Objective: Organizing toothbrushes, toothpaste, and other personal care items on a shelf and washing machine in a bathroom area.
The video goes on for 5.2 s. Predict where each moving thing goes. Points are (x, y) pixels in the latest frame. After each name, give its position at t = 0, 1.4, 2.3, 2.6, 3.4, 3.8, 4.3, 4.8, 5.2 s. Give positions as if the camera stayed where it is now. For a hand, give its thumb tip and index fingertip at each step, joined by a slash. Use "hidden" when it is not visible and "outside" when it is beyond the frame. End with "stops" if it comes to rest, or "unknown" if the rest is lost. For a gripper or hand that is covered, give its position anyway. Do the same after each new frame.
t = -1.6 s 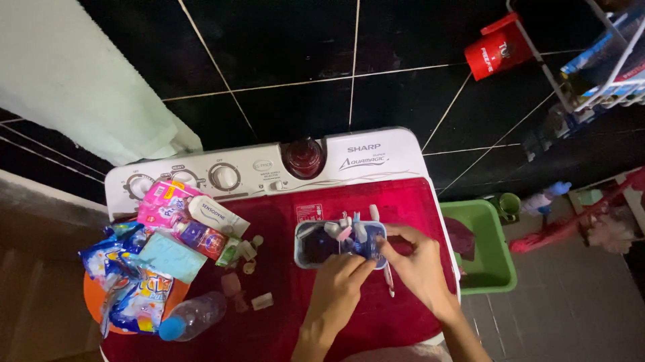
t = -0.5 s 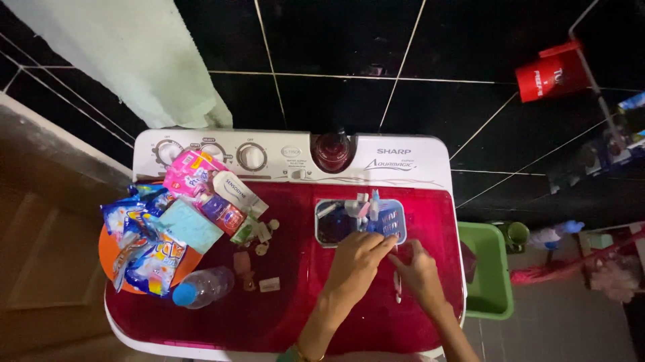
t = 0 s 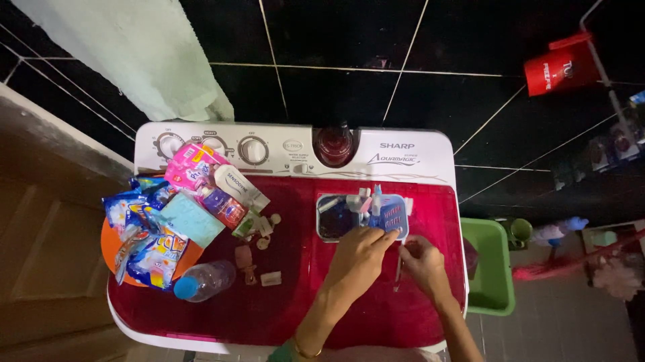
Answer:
pink and white toothbrush: (401, 257) (414, 258) (477, 197) (430, 208) (400, 211) (395, 212) (396, 211) (399, 213) (411, 221)
left hand: (381, 246)/(395, 232) (394, 243)/(398, 237) (386, 242)/(392, 236) (386, 244)/(393, 237) (385, 243)/(392, 236) (385, 243)/(393, 236) (383, 241)/(391, 235) (384, 243)/(392, 237) (380, 252)/(386, 245)
right hand: (402, 248)/(403, 243) (414, 279)/(408, 257) (457, 215)/(452, 204) (423, 223)/(425, 208) (395, 230)/(399, 209) (390, 225)/(393, 210) (389, 219)/(393, 210) (391, 225)/(391, 212) (396, 244)/(411, 206)

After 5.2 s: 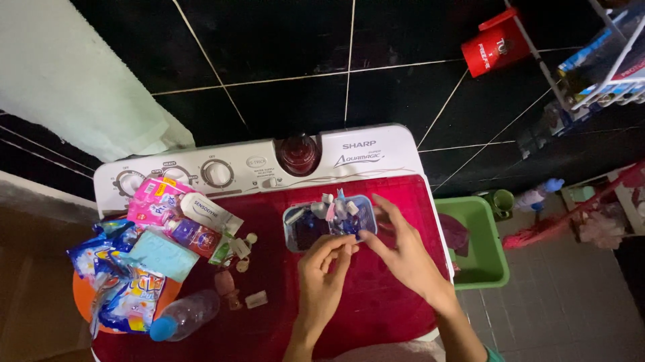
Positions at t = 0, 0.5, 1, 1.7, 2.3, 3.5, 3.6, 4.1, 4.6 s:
blue perforated plastic basket: (330, 223) (336, 225) (333, 229) (339, 217) (372, 217) (525, 222) (539, 225) outside outside
left hand: (348, 247)/(353, 238) (327, 261)/(266, 239) (336, 261)/(294, 229) (324, 243)/(301, 221) (353, 243)/(339, 231) (486, 237)/(470, 209) (504, 239)/(488, 210) outside outside
right hand: (362, 236)/(372, 195) (360, 259)/(384, 204) (354, 251)/(375, 215) (365, 238)/(383, 204) (399, 241)/(421, 209) (546, 256)/(588, 232) (554, 258)/(591, 236) outside outside

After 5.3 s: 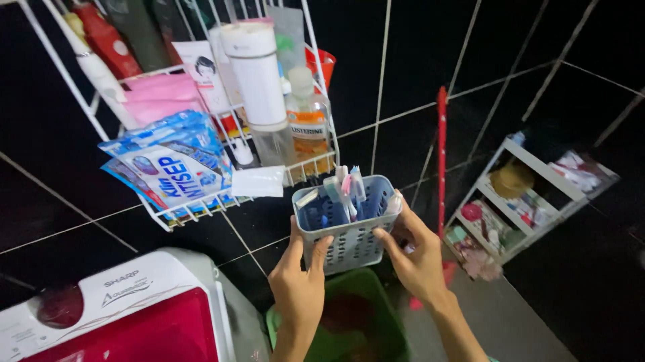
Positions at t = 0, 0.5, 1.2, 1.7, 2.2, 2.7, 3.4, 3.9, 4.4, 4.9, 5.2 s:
blue perforated plastic basket: (345, 223) (347, 163) outside hidden hidden hidden outside outside outside outside outside
left hand: (327, 238)/(296, 215) (318, 189)/(274, 171) (310, 54)/(229, 25) unknown
right hand: (377, 232)/(391, 194) (377, 167)/(386, 118) (388, 42)/outside outside outside outside outside outside outside outside outside

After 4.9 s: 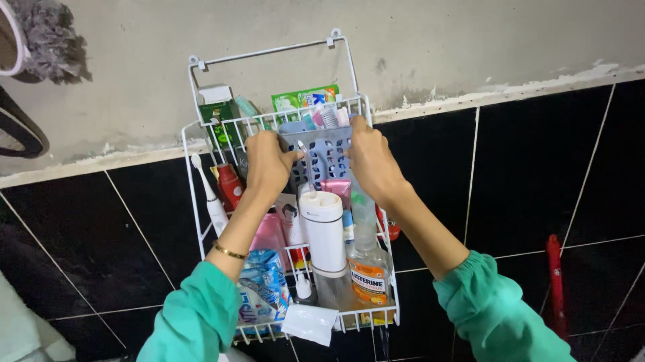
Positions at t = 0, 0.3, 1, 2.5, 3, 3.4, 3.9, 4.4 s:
green Klin sachet: (305, 106) (305, 106) (305, 106) (312, 99) (307, 91) (295, 18) (286, 126) (267, 247)
left hand: (300, 154)/(280, 155) (299, 153)/(282, 147) (293, 151)/(281, 146) (283, 94)/(291, 85) (273, 79)/(279, 76) (265, 42)/(266, 37) (275, 148)/(274, 135) (252, 279)/(251, 262)
right hand: (354, 151)/(356, 126) (354, 155)/(358, 138) (352, 146)/(354, 133) (343, 86)/(338, 83) (335, 78)/(337, 77) (315, 42)/(314, 37) (305, 141)/(298, 136) (292, 277)/(288, 266)

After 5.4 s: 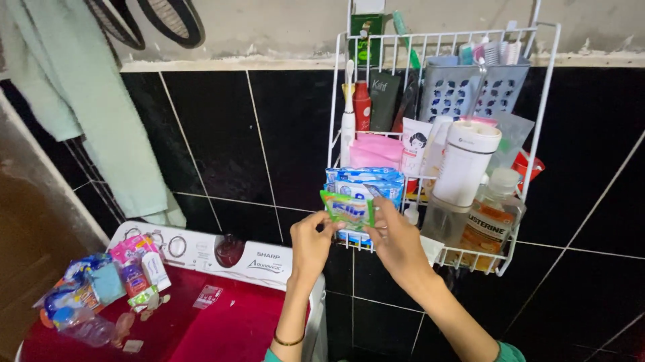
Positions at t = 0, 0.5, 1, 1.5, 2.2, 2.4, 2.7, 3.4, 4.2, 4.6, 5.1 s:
green Klin sachet: (349, 210) (346, 209) (346, 206) (352, 212) (352, 205) (352, 205) (353, 205) (349, 206) (352, 208) (371, 222) hidden
left hand: (340, 222)/(331, 220) (337, 220)/(332, 222) (338, 221)/(334, 220) (345, 227)/(318, 192) (351, 230)/(353, 196) (348, 230)/(356, 194) (347, 228)/(357, 194) (349, 226)/(348, 198) (382, 246)/(379, 211) (400, 135)/(403, 109) (411, 12)/outside
right hand: (365, 227)/(374, 202) (361, 231)/(368, 209) (364, 234)/(355, 215) (381, 226)/(341, 207) (376, 228)/(347, 208) (365, 224)/(349, 202) (366, 229)/(349, 202) (366, 235)/(374, 199) (412, 217)/(411, 187) (545, 40)/(521, 27) (452, 13)/(449, 0)

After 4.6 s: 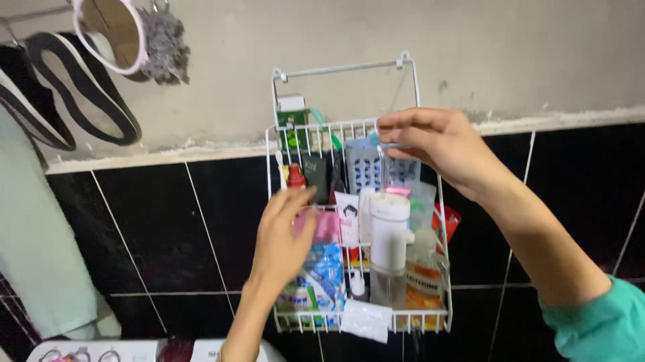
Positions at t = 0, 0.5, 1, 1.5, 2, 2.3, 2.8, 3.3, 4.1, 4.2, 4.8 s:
green toothbrush: (336, 142) (336, 142) (333, 134) (336, 108) (351, 80) (358, 73) (374, 66) (406, 84) (416, 81) (415, 83) (405, 123)
left hand: (313, 211)/(312, 190) (316, 107)/(311, 90) (317, 99)/(314, 97) (333, 64)/(329, 59) (363, 25)/(357, 12) (370, 48)/(359, 47) (370, 78)/(376, 56) (397, 108)/(401, 102) (406, 95)/(400, 86) (396, 94)/(392, 82) (372, 134)/(362, 121)
right hand: (397, 133)/(382, 124) (346, 107)/(342, 98) (338, 114)/(336, 100) (335, 88)/(337, 83) (362, 44)/(364, 49) (373, 54)/(367, 45) (396, 49)/(396, 45) (425, 55)/(425, 54) (425, 46)/(428, 33) (420, 49)/(424, 36) (406, 110)/(398, 81)

